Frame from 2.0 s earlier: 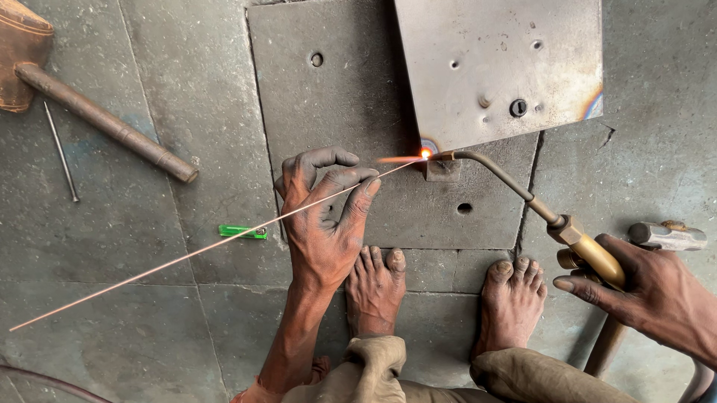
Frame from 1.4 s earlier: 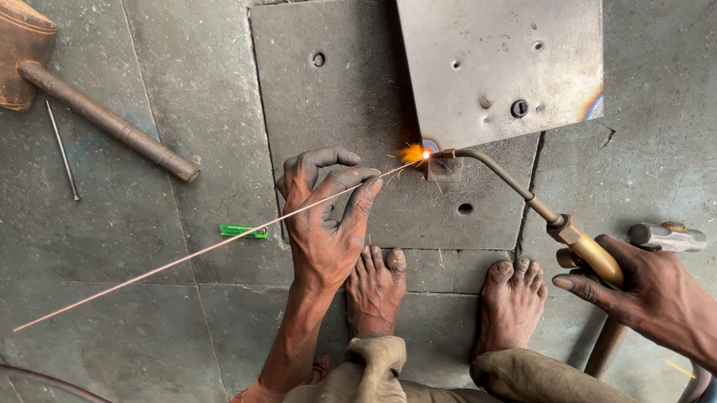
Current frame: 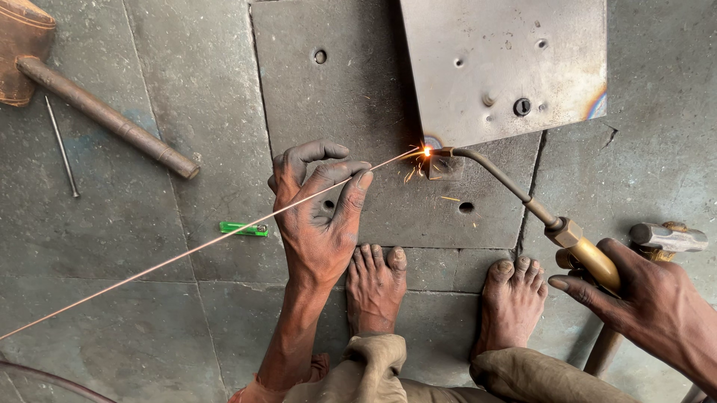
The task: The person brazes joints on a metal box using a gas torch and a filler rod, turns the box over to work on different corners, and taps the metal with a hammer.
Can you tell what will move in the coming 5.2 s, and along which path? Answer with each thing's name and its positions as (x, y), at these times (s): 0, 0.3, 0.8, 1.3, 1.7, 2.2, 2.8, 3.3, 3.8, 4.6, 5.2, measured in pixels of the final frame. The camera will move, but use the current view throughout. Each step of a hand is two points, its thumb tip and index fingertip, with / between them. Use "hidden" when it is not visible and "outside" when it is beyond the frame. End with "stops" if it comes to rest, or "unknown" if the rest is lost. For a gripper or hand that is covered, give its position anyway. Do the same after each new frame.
sheet metal box: (506, 66) (506, 66) (506, 66) (506, 66) (506, 66) (506, 66) (506, 66) (506, 66) (506, 66) (506, 66) (434, 21)
thin copper-coloured filler rod: (207, 243) (208, 242) (208, 241) (209, 241) (210, 241) (210, 240) (211, 238) (210, 239) (211, 238) (371, 33) outside
left hand: (371, 181)/(366, 170) (371, 181)/(365, 169) (370, 182)/(364, 169) (370, 182)/(364, 169) (370, 183)/(364, 171) (370, 182)/(363, 170) (370, 182)/(363, 170) (367, 180)/(363, 169) (369, 181)/(362, 169) (340, 35)/(347, 37) outside
right hand: (561, 290)/(581, 263) (562, 287)/(584, 260) (567, 295)/(590, 268) (572, 292)/(601, 275) (567, 291)/(596, 270) (569, 292)/(601, 274) (573, 297)/(604, 282) (571, 296)/(595, 275) (568, 296)/(594, 274) (531, 271)/(549, 263) (444, 268)/(446, 256)

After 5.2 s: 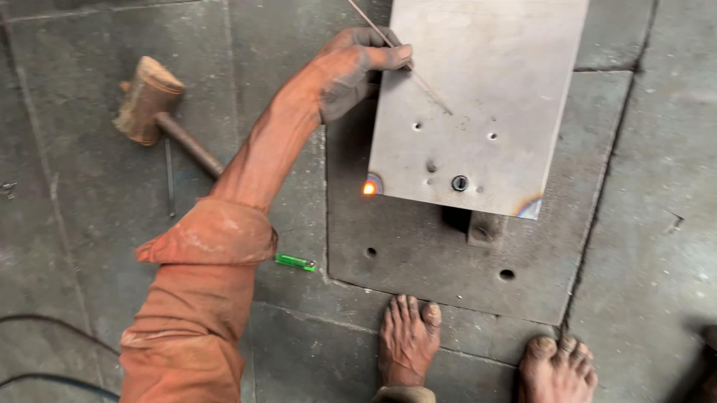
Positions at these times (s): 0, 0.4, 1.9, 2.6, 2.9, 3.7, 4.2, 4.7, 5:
sheet metal box: (473, 98) (451, 121) stops
brass gas torch: hidden (672, 191) (632, 292) (628, 294) (628, 294) (628, 297) (630, 294) (631, 291) (630, 288)
thin copper-coloured filler rod: (387, 41) (228, 6) (398, 300) (401, 304) (400, 305) (399, 308) (398, 306) stops
left hand: (408, 60)/(405, 60) (365, 60)/(366, 59) (466, 264)/(466, 240) (469, 266)/(469, 244) (471, 267)/(470, 245) (470, 268)/(469, 245) (473, 264)/(472, 240) (467, 259)/(465, 237) (467, 258)/(463, 237)
right hand: (484, 327)/(489, 315) (437, 308)/(423, 288) (656, 363)/(665, 355) (650, 363)/(664, 353) (650, 365)/(663, 356) (639, 377)/(659, 346) (639, 375)/(657, 349) (641, 369)/(656, 343) (638, 366)/(655, 344)

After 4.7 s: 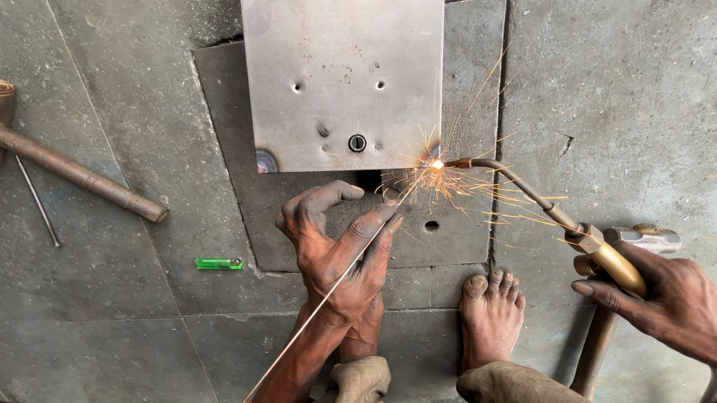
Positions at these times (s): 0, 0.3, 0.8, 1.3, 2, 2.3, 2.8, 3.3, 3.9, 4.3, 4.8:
thin copper-coloured filler rod: (328, 296) (329, 295) (330, 294) (329, 294) (329, 293) (329, 293) (332, 298) (329, 299) (328, 300) (322, 298) (290, 294)
left hand: (399, 231)/(391, 210) (399, 230)/(390, 210) (400, 231)/(389, 209) (401, 231)/(390, 210) (402, 232)/(392, 208) (403, 232)/(393, 208) (411, 231)/(403, 208) (410, 230)/(402, 208) (409, 230)/(401, 208) (408, 227)/(398, 207) (386, 223)/(377, 207)
right hand: (580, 293)/(591, 265) (577, 291)/(590, 266) (581, 298)/(598, 274) (582, 298)/(601, 277) (583, 297)/(598, 272) (583, 294)/(593, 267) (590, 295)/(603, 271) (583, 293)/(598, 266) stops

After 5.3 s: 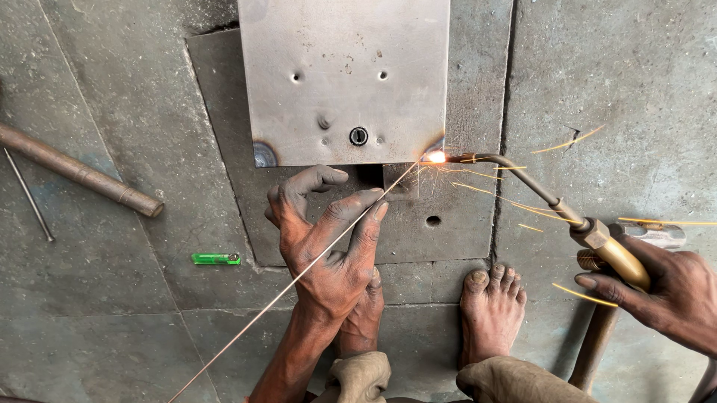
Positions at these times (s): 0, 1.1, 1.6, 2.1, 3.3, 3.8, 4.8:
thin copper-coloured filler rod: (287, 288) (286, 289) (286, 289) (289, 287) (314, 292) (312, 293) (298, 290)
left hand: (385, 215)/(376, 199) (387, 215)/(377, 199) (388, 216)/(379, 198) (387, 218)/(376, 200) (410, 221)/(402, 199) (409, 221)/(403, 199) (394, 215)/(383, 189)

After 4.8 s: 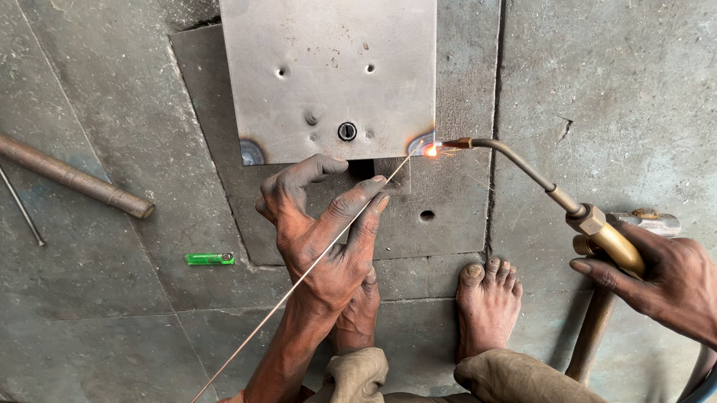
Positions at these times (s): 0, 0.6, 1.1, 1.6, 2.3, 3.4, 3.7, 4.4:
sheet metal box: (332, 73) (332, 73) (332, 73) (332, 73) outside (367, 71) stops
brass gas torch: (566, 201) (570, 208) (565, 211) (606, 164) hidden (649, 159) (575, 226) (564, 218)
thin copper-coloured filler rod: (294, 288) (292, 288) (293, 287) (282, 280) (403, 12) (237, 183) (162, 261) (220, 299)
left hand: (389, 210)/(377, 185) (387, 210)/(375, 184) (389, 210)/(376, 184) (363, 207)/(356, 184) outside outside (264, 176)/(297, 139) (376, 216)/(370, 210)
right hand: (580, 277)/(595, 250) (582, 279)/(594, 251) (581, 281)/(596, 255) (596, 245)/(603, 219) (472, 256)/(486, 247) (541, 253)/(562, 228) (593, 302)/(609, 270) (589, 280)/(591, 266)

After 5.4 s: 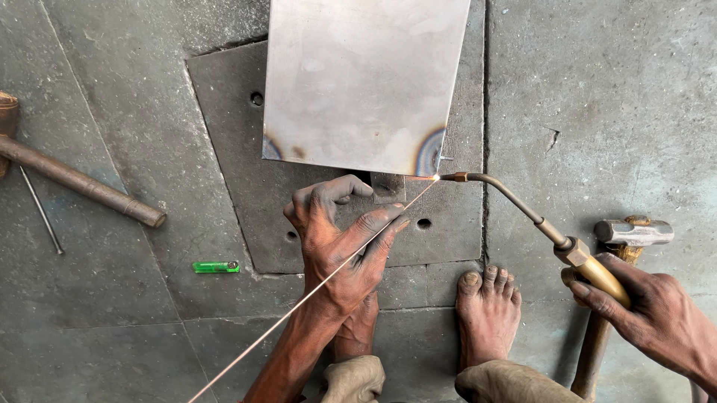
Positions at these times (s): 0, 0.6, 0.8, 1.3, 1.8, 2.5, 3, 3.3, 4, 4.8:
thin copper-coloured filler rod: (305, 299) (303, 298) (303, 299) (306, 298) (292, 297) stops
right hand: (578, 294)/(583, 279) (582, 297)/(586, 280) (583, 297)/(586, 282) (579, 297)/(584, 282) (584, 298)/(591, 279) (580, 298)/(586, 280) (584, 297)/(592, 290) (586, 300)/(590, 284) (566, 306)/(583, 278) (565, 305)/(584, 283)

